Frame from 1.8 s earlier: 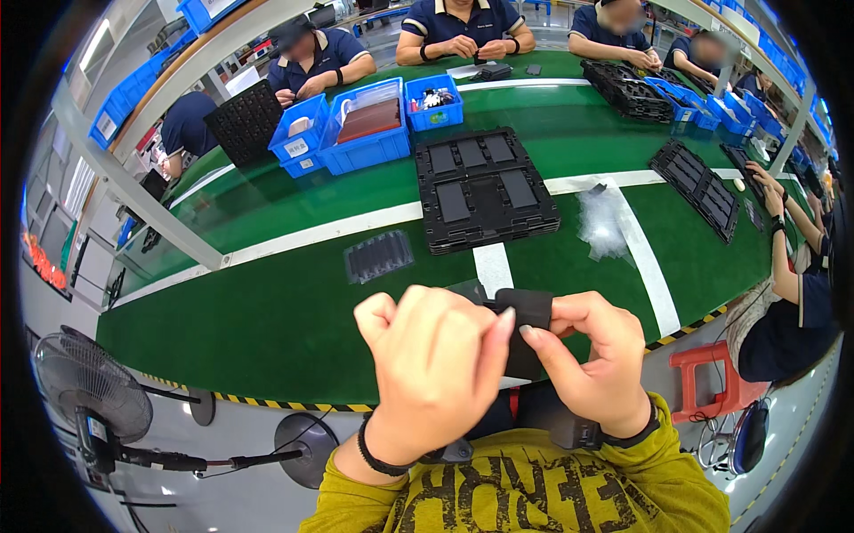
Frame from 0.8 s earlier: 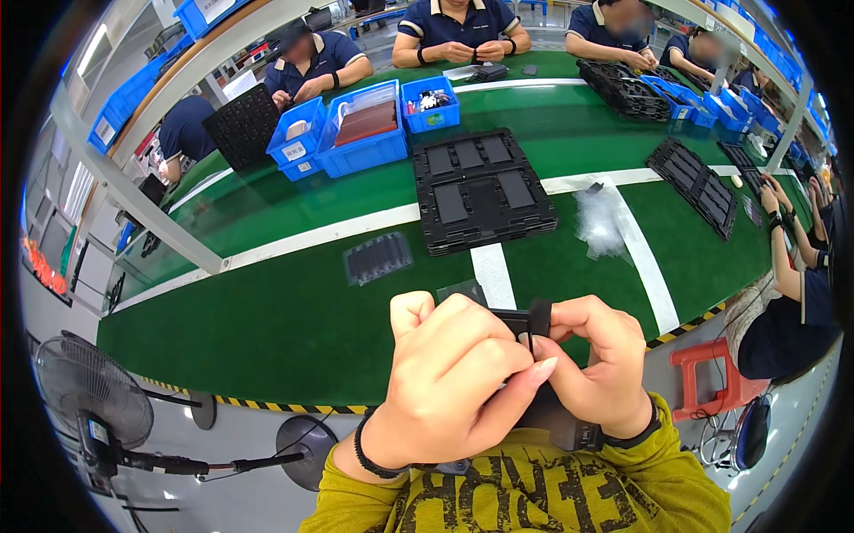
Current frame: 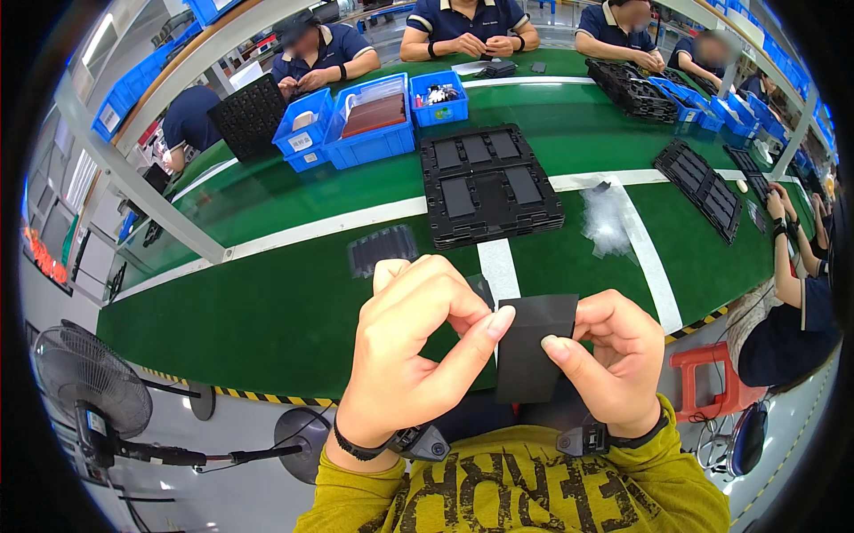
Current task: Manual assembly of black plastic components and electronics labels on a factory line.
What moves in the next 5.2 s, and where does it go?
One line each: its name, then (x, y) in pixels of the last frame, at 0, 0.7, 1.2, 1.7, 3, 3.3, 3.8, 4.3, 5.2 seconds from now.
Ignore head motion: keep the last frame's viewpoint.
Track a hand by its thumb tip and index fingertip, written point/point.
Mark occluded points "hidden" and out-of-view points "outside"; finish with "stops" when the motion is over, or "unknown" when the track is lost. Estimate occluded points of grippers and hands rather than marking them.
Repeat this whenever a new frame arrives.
flat black battery pack: (532, 350) (532, 348) (540, 337) (528, 325) (496, 309) (517, 310) (520, 313) (501, 301) (520, 330)
left hand: (500, 315)/(476, 330) (500, 326)/(460, 273) (515, 329)/(503, 307) (514, 344)/(468, 254) (507, 316)/(524, 261) (516, 327)/(537, 274) (516, 320)/(540, 264) (510, 307)/(528, 260) (511, 332)/(528, 266)
right hand: (550, 342)/(558, 323) (547, 340)/(557, 322) (556, 329)/(562, 303) (545, 320)/(524, 348) (550, 305)/(554, 276) (555, 310)/(562, 296) (552, 300)/(563, 297) (532, 307)/(534, 300) (530, 334)/(531, 336)

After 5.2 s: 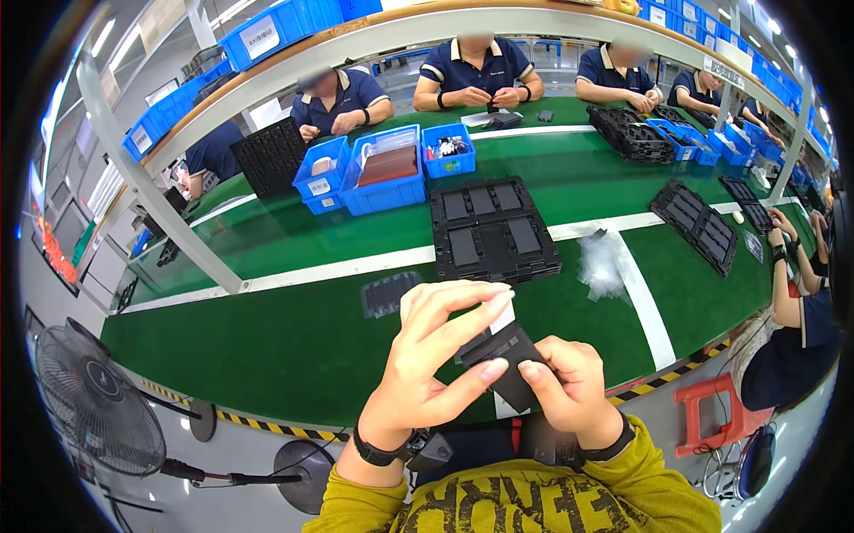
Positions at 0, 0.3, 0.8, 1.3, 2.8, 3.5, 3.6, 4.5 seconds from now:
flat black battery pack: (510, 362) (514, 363) (513, 362) (518, 366) (482, 349) (496, 238) (500, 234) (491, 241)
clear sheet of black adhesive strips: (465, 334) (465, 334) (465, 334) (465, 334) (465, 334) (465, 334) (465, 334) (478, 322)
left hand: (501, 363)/(514, 307) (501, 353)/(514, 313) (493, 375)/(508, 313) (501, 388)/(507, 326) (502, 333)/(514, 303) (474, 358)/(460, 307) (484, 367)/(466, 313) (490, 348)/(474, 296)
right hand: (520, 366)/(521, 368) (522, 363)/(523, 366) (523, 362)/(521, 367) (524, 361)/(525, 366) (501, 374)/(506, 364) (507, 245)/(510, 247) (508, 238)/(512, 240) (513, 308)/(521, 301)

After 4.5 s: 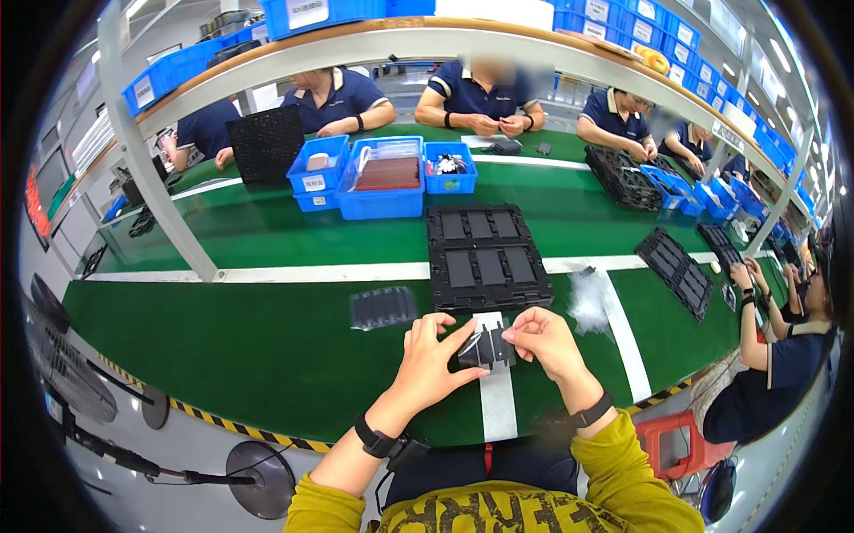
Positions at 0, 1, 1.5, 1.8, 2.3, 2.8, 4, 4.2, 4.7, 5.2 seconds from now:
flat black battery pack: (520, 265) (520, 265) (520, 265) (520, 265) (507, 274) (498, 324) (503, 330) (502, 331) (493, 338) (490, 345)
clear sheet of black adhesive strips: (483, 348) (491, 367) (485, 364) (479, 365) (479, 365) (479, 365) hidden hidden hidden hidden
clear protective film: (491, 337) (584, 312) hidden hidden hidden hidden hidden hidden hidden hidden
left hand: (480, 372)/(470, 320) (474, 355)/(463, 325) (473, 366)/(455, 329) (473, 370)/(457, 336) (473, 313)/(467, 298) (489, 304)/(504, 297) (474, 302)/(508, 290) (475, 304)/(508, 293) (455, 321)/(514, 325) (450, 341)/(506, 334)
right hand: (506, 335)/(514, 329) (593, 317)/(595, 314) (531, 284)/(550, 276) (523, 282)/(548, 269) (515, 301)/(536, 291) (495, 344)/(487, 348) (502, 353)/(501, 370) (498, 355)/(504, 374) (490, 365)/(485, 375) (486, 375)/(485, 387)

